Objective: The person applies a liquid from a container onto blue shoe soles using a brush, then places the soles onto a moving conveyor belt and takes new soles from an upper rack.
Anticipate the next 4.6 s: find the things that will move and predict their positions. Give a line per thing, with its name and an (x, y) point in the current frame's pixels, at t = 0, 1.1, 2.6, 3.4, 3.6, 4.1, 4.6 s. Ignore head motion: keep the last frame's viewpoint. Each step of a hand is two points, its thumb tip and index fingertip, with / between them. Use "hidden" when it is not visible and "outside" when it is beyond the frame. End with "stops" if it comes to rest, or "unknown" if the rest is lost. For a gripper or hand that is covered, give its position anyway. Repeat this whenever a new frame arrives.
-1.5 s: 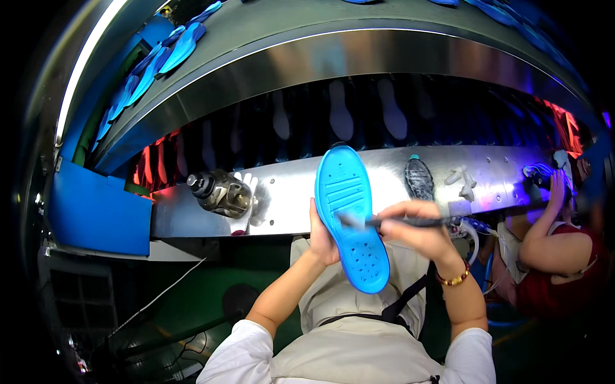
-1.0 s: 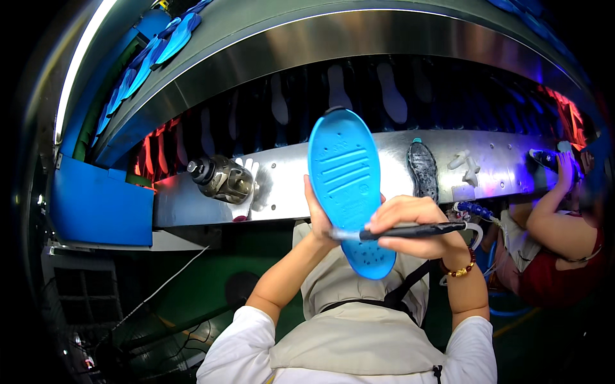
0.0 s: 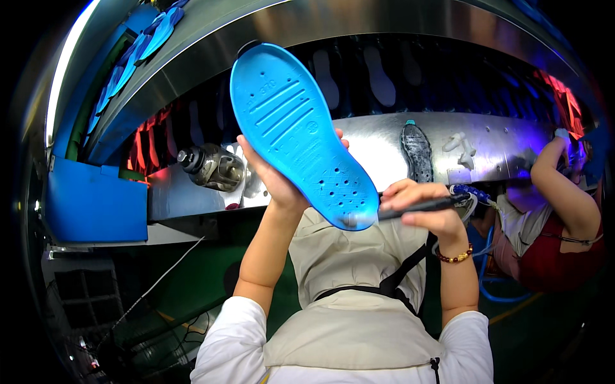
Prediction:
black-handled brush with hose: (404, 209) (419, 248) (382, 255) (373, 241) (366, 248) (375, 255) (399, 252)
blue shoe sole: (301, 139) (366, 217) (318, 183) (324, 136) (325, 131) (341, 130) (373, 218)
left hand: (237, 141)/(317, 111) (340, 204)/(359, 210) (267, 157)/(320, 138) (284, 164)/(319, 142) (275, 155)/(317, 133) (283, 149)/(327, 137) (348, 187)/(367, 200)
right hand: (402, 224)/(393, 207) (411, 260)/(397, 252) (368, 261)/(359, 250) (367, 244)/(360, 229) (358, 250)/(351, 236) (360, 258)/(355, 248) (392, 260)/(380, 253)

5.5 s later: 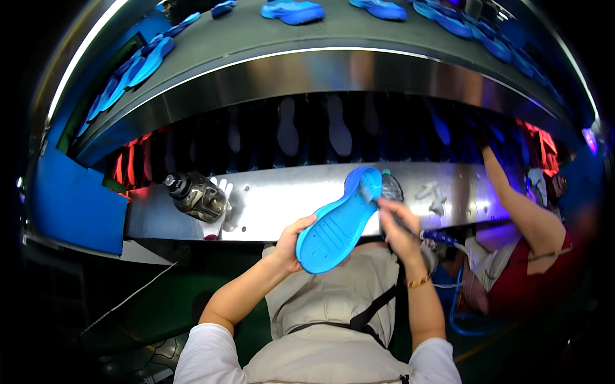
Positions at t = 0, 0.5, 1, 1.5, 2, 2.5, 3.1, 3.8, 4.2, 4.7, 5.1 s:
black-handled brush with hose: (392, 213) (409, 222) (398, 219) (396, 219) (424, 226) (388, 215) (363, 257) (386, 247) (399, 247) (388, 268) (393, 255)
blue shoe sole: (340, 221) (199, 26) (201, 34) stops
blue shoe sole: (293, 12) (293, 12) (289, 10) (291, 14) (269, 54) (339, 218) (321, 208) (338, 219) (314, 198) (298, 198) (293, 202)
left hand: (311, 211)/(338, 214) (163, 64)/(193, 45) (302, 34)/(300, 3) (282, 26)/(276, 12) (234, 102)/(250, 94) (299, 207)/(354, 207) (288, 198)/(333, 194) (293, 199)/(351, 196) (266, 196)/(331, 179) (248, 194)/(303, 172) (254, 197)/(298, 176)
right hand: (385, 213)/(382, 208) (414, 220)/(406, 214) (408, 218)/(399, 213) (400, 214)/(391, 210) (419, 223)/(414, 212) (385, 219)/(381, 208) (352, 255)/(351, 247) (372, 258)/(364, 245) (383, 255)/(378, 243) (374, 281)/(366, 269) (371, 272)/(362, 257)

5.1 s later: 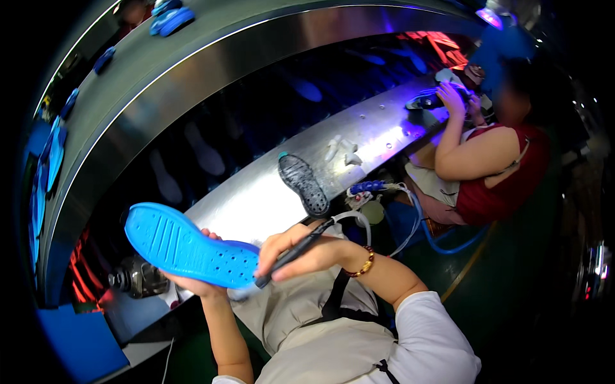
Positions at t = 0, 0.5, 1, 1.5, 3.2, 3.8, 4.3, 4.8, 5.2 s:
black-handled brush with hose: (293, 253) (277, 269) (275, 246) (260, 254) (310, 250) (294, 284) (294, 259) (278, 246) (274, 275)
blue shoe sole: (192, 250) (185, 253) (175, 244) (179, 202) (237, 254) (231, 249) (218, 259) (205, 218) (211, 205)
left hand: (160, 266)/(181, 225) (155, 267)/(177, 228) (142, 263)/(165, 221) (175, 260)/(195, 221) (193, 275)/(221, 251) (185, 250)/(219, 220) (160, 267)/(188, 225) (166, 256)/(200, 213) (188, 251)/(210, 219)
right hand: (280, 282)/(262, 274) (271, 285)/(255, 278) (269, 263)/(255, 255) (248, 267)/(235, 256) (309, 264)/(294, 258) (286, 280)/(277, 277) (288, 282)/(273, 275) (285, 253)/(274, 243) (276, 279)/(265, 266)

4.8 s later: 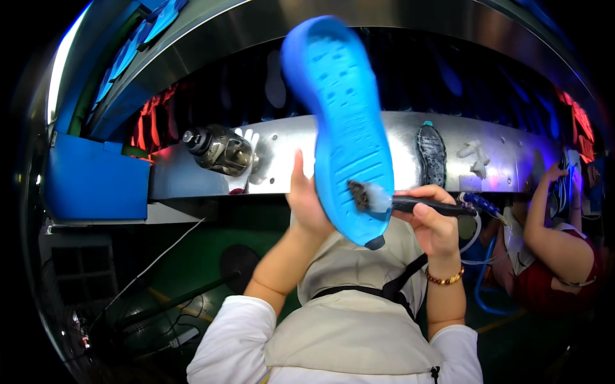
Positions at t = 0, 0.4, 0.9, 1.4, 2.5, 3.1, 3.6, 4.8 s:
black-handled brush with hose: (408, 204) (391, 228) (399, 236) (418, 242) (412, 213) (446, 200) (453, 202) (430, 168)
blue shoe sole: (344, 132) (361, 124) (375, 119) (395, 207) (375, 168) outside stops
blue shoe sole: outside outside outside outside outside outside outside (380, 191)
left hand: (282, 143)/(343, 125) (313, 152)/(353, 136) (316, 138)/(364, 129) (373, 186)/(386, 198) (342, 159)/(369, 162) outside outside (344, 165)/(402, 174)
right hand: (410, 215)/(405, 198) (387, 233)/(389, 215) (389, 246)/(386, 233) (411, 257)/(400, 248) (402, 209)/(400, 199) (452, 199)/(445, 191) (465, 202)/(458, 194) (430, 169)/(425, 162)

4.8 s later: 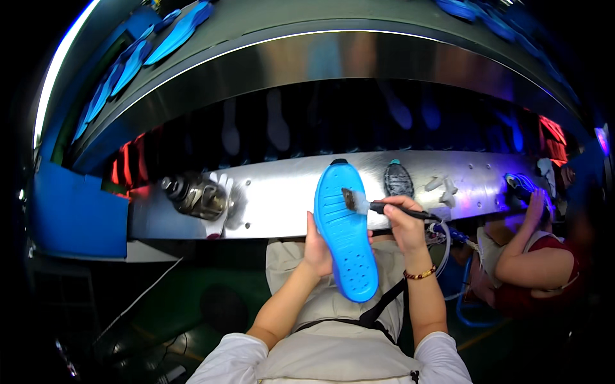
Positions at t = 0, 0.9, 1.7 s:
black-handled brush with hose: (386, 207) (370, 259) (375, 276)
blue shoe sole: (345, 230) (334, 235) (283, 209)
left hand: (304, 212)/(361, 215) (290, 212)/(344, 204) (233, 212)/(302, 184)
right hand: (386, 208)/(382, 202) (358, 262)/(350, 248) (368, 283)/(361, 271)

